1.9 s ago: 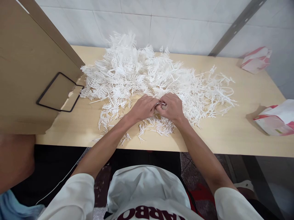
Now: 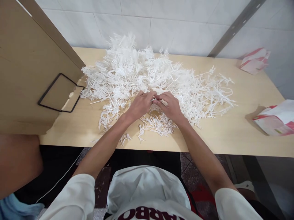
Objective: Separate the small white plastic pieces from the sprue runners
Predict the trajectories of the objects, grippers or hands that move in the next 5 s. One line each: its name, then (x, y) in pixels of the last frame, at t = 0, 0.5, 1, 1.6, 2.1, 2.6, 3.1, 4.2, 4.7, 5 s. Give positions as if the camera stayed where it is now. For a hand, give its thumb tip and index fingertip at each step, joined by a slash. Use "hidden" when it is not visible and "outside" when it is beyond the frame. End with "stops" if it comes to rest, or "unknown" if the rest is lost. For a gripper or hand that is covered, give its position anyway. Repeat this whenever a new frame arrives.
left hand: (152, 99)/(156, 96) (154, 100)/(154, 100) (153, 100)/(152, 103) (151, 97)/(151, 98) (155, 100)/(152, 104) (149, 94)/(148, 99) (156, 95)/(153, 90) (153, 96)/(154, 97) (158, 100)/(156, 102) (158, 98)/(155, 100)
right hand: (154, 101)/(154, 99) (159, 99)/(158, 101) (161, 102)/(160, 106) (159, 99)/(156, 98) (157, 100)/(159, 103) (166, 97)/(165, 100) (165, 95)/(159, 95) (165, 94)/(160, 91) (155, 101)/(156, 106) (158, 98)/(158, 105)

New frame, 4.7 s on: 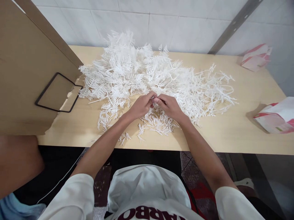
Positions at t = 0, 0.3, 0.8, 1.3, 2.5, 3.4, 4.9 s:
left hand: (157, 99)/(156, 101) (157, 97)/(155, 98) (154, 99)/(155, 101) (155, 96)/(154, 97) (154, 98)/(156, 95) (152, 95)/(152, 87) (155, 93)/(153, 89)

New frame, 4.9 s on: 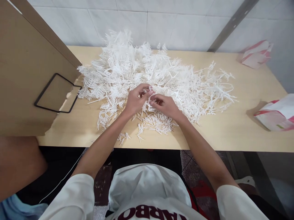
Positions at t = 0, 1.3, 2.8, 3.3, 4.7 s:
left hand: (154, 92)/(152, 88) (155, 93)/(150, 80) (157, 96)/(148, 87) (153, 103)/(153, 94) (155, 101)/(152, 93)
right hand: (150, 103)/(151, 102) (162, 91)/(161, 88) (162, 89)/(160, 92) (155, 102)/(155, 104) (157, 101)/(156, 101)

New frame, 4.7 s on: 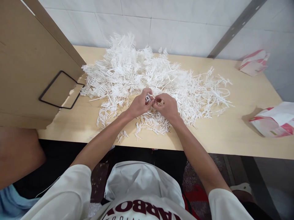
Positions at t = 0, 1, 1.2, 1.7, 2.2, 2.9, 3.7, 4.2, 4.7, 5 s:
white branched plastic sprue: (150, 99) (152, 102) (148, 97) (149, 97) (149, 96) (152, 99) (139, 88) (149, 94) (151, 95) (150, 95)
left hand: (153, 101)/(151, 94) (152, 103)/(153, 101) (152, 98)/(149, 94) (152, 99)/(150, 94) (151, 98)/(149, 94) (152, 101)/(154, 98) (145, 90)/(144, 85) (152, 95)/(151, 94) (151, 95)/(154, 96) (150, 96)/(154, 95)
right hand: (156, 101)/(155, 101) (158, 103)/(157, 106) (163, 99)/(160, 101) (154, 100)/(152, 100) (155, 100)/(152, 96) (156, 100)/(157, 105) (167, 94)/(162, 96) (153, 98)/(152, 96) (156, 96)/(154, 93) (156, 95)/(155, 96)

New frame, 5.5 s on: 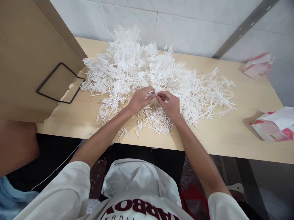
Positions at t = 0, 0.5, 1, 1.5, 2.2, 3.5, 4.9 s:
white branched plastic sprue: (153, 94) (153, 98) (155, 99) (154, 99) (156, 102) (153, 98) (150, 94)
left hand: (155, 95)/(155, 95) (153, 98)/(155, 97) (153, 99)/(155, 99) (152, 98)/(155, 98) (157, 99)/(157, 98) (154, 97)/(156, 96) (150, 91)/(150, 93)
right hand: (157, 97)/(156, 95) (156, 96)/(156, 97) (159, 99)/(157, 98) (156, 96)/(158, 102) (161, 99)/(162, 105) (158, 95)/(157, 97) (162, 95)/(162, 96)

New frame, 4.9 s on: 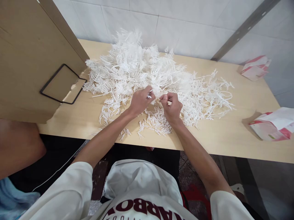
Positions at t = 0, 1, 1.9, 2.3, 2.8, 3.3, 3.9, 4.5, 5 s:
white branched plastic sprue: (152, 95) (156, 100) (153, 94) (156, 93) (160, 94) (158, 95) stops
left hand: (152, 92)/(152, 94) (156, 99)/(156, 99) (161, 92)/(157, 94) (155, 88)/(155, 89) (162, 96)/(160, 93) (163, 96)/(158, 98) (156, 97)/(158, 96) stops
right hand: (164, 96)/(164, 96) (160, 98)/(158, 97) (158, 97)/(159, 93) (166, 92)/(168, 88) (164, 95)/(165, 85) (162, 95)/(162, 90) (160, 97)/(159, 96) (160, 100)/(158, 93) (159, 98)/(160, 90)

